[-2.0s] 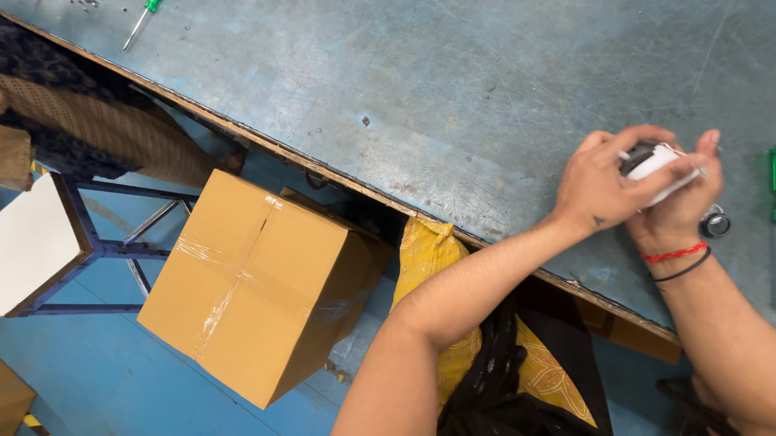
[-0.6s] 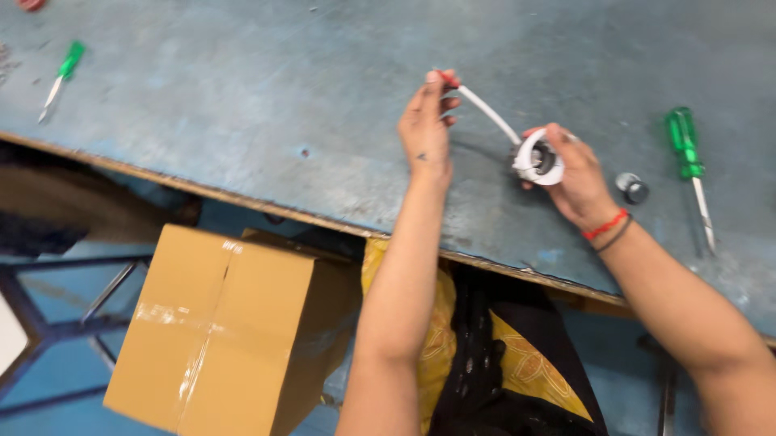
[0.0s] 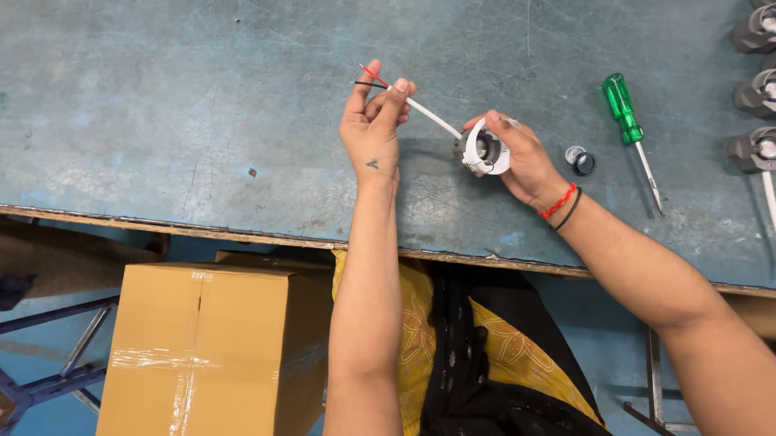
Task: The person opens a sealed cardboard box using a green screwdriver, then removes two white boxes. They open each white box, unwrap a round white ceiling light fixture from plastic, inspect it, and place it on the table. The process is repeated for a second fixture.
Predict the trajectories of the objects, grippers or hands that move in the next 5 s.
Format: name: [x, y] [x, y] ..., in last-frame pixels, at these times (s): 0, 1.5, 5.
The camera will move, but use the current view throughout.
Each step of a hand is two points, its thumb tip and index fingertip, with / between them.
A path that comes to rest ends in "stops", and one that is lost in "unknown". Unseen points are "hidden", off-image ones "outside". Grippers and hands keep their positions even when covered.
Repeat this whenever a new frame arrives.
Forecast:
round white light fixture with cable: [485, 148] outside hidden
left hand: [404, 83]/[380, 61] [359, 93]/[363, 86] [365, 257]/[377, 243]
right hand: [494, 110]/[466, 127] outside [669, 47]/[671, 53]

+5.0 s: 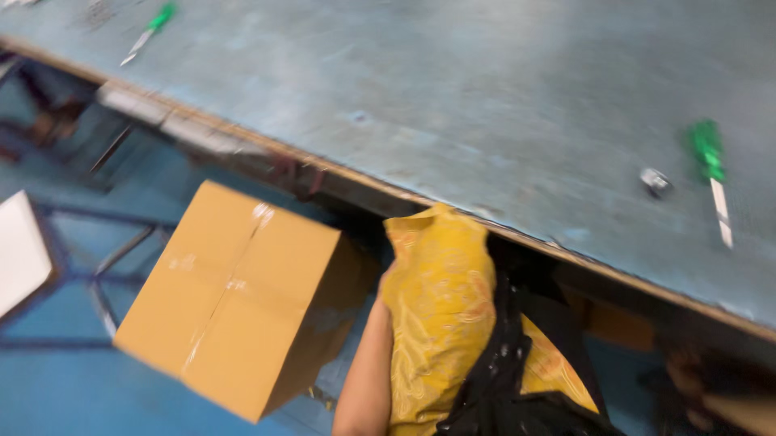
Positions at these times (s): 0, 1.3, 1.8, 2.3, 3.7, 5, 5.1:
green-handled screwdriver: [714, 176] hidden hidden [573, 205] outside outside outside
taped brown cardboard box: [236, 300] [240, 312] [232, 312] [222, 304] [173, 346] [165, 341] [165, 341]
left hand: [413, 246]/[425, 238] [292, 355]/[266, 367] [236, 376]/[209, 408] [222, 377]/[213, 403] [204, 368]/[202, 383] stops

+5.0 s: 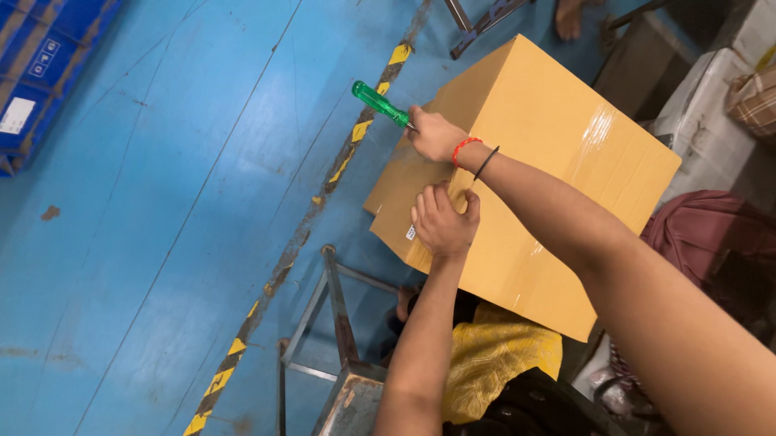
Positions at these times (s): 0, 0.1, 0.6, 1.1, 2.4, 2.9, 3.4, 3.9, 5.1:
green-handled screwdriver: [403, 119] [407, 116] [443, 76] [478, 49] [568, 132] [543, 169] [572, 197] [595, 219] [664, 279]
taped brown cardboard box: [536, 194] [536, 194] [536, 194] [536, 194] [551, 202] [556, 210] [552, 212] [543, 220] [543, 220]
left hand: [465, 190]/[446, 186] [464, 189]/[445, 186] [475, 177]/[445, 172] [478, 172]/[453, 166] [477, 183]/[452, 174] [474, 178]/[447, 188] [477, 179]/[456, 187] [477, 182]/[458, 187] [478, 189]/[462, 192]
right hand: [391, 122]/[401, 114] [393, 121]/[405, 117] [441, 57]/[416, 83] [457, 24]/[455, 37] [567, 121]/[564, 118] [541, 148]/[544, 170] [568, 178]/[574, 201] [589, 205]/[595, 225] [659, 261]/[655, 274]

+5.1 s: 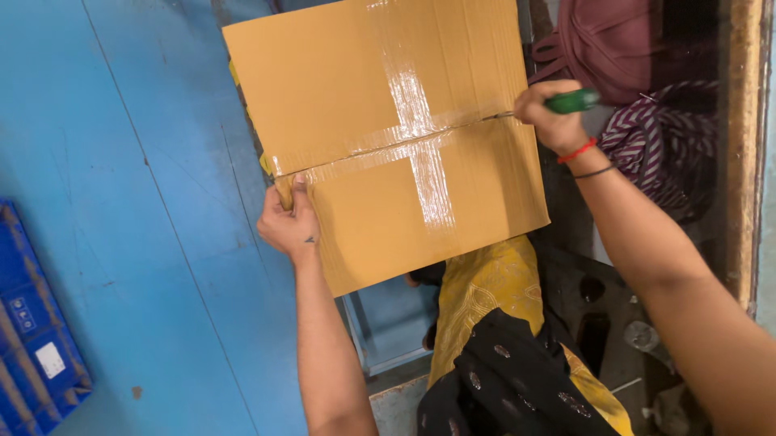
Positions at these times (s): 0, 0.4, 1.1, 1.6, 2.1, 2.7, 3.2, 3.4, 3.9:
green-handled screwdriver: [540, 108] [484, 103] [700, 187] [712, 368] [568, 365] [528, 356] [520, 348] [514, 342] [573, 262]
taped brown cardboard box: [398, 140] [398, 140] [415, 149] [422, 164] [419, 190] [415, 169] [414, 158] [409, 160] [383, 155]
left hand: [299, 174]/[294, 186] [298, 173]/[289, 182] [323, 245]/[312, 227] [488, 407]/[478, 321] [423, 305]/[418, 287] [398, 142]/[417, 117] [380, 127]/[408, 89] [379, 137]/[404, 94] [387, 125]/[411, 93]
right hand: [521, 93]/[528, 110] [460, 105]/[482, 107] [682, 170]/[678, 188] [664, 342]/[671, 349] [531, 378]/[535, 362] [500, 372]/[505, 357] [492, 367]/[499, 355] [483, 361]/[495, 348] [542, 279]/[563, 253]

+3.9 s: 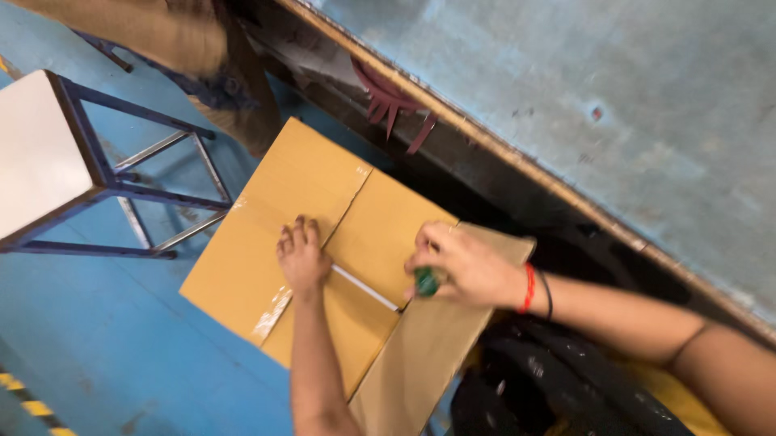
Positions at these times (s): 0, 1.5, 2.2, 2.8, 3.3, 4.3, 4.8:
green-handled screwdriver: [428, 269] [420, 192] [408, 193] [411, 190] [407, 189] [476, 258] [371, 252]
taped brown cardboard box: [327, 264] [323, 260] [322, 260] [319, 260] [318, 261] [334, 249] [329, 237]
left hand: [313, 246]/[309, 217] [344, 192]/[340, 174] [342, 205]/[338, 182] [341, 208]/[336, 186] [342, 208]/[336, 186] [289, 321]/[293, 322] [275, 299]/[279, 290]
right hand: [416, 297]/[412, 270] [409, 194]/[411, 195] [401, 193]/[403, 191] [401, 190]/[404, 191] [397, 189]/[399, 191] [497, 272]/[473, 259] [379, 260]/[374, 256]

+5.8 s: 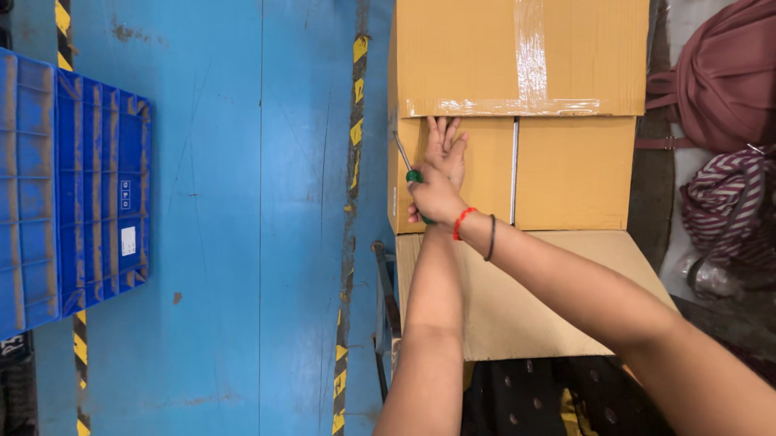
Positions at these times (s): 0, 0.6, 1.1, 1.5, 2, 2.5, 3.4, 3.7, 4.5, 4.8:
green-handled screwdriver: [412, 173] [415, 166] [409, 170] [403, 173] [415, 164] [432, 159] [589, 273] [576, 305] [582, 290] [592, 305]
taped brown cardboard box: [517, 121] [516, 124] [516, 126] [518, 125] [517, 127] [516, 124] [508, 141] [504, 131] [484, 130] [488, 130]
left hand: [465, 125]/[425, 94] [466, 127]/[426, 90] [471, 133]/[423, 95] [474, 130]/[425, 93] [485, 130]/[423, 101] [510, 123]/[455, 99] [517, 112]/[499, 75] [508, 17]/outside [499, 78]/[466, 11] [494, 62]/[489, 38]
right hand: [397, 169]/[397, 155] [398, 157]/[401, 142] [391, 157]/[398, 139] [386, 150]/[404, 125] [392, 142]/[410, 149] [399, 152]/[419, 149] [568, 289]/[580, 286] [557, 317]/[563, 318] [554, 297]/[564, 296] [566, 310]/[576, 310]

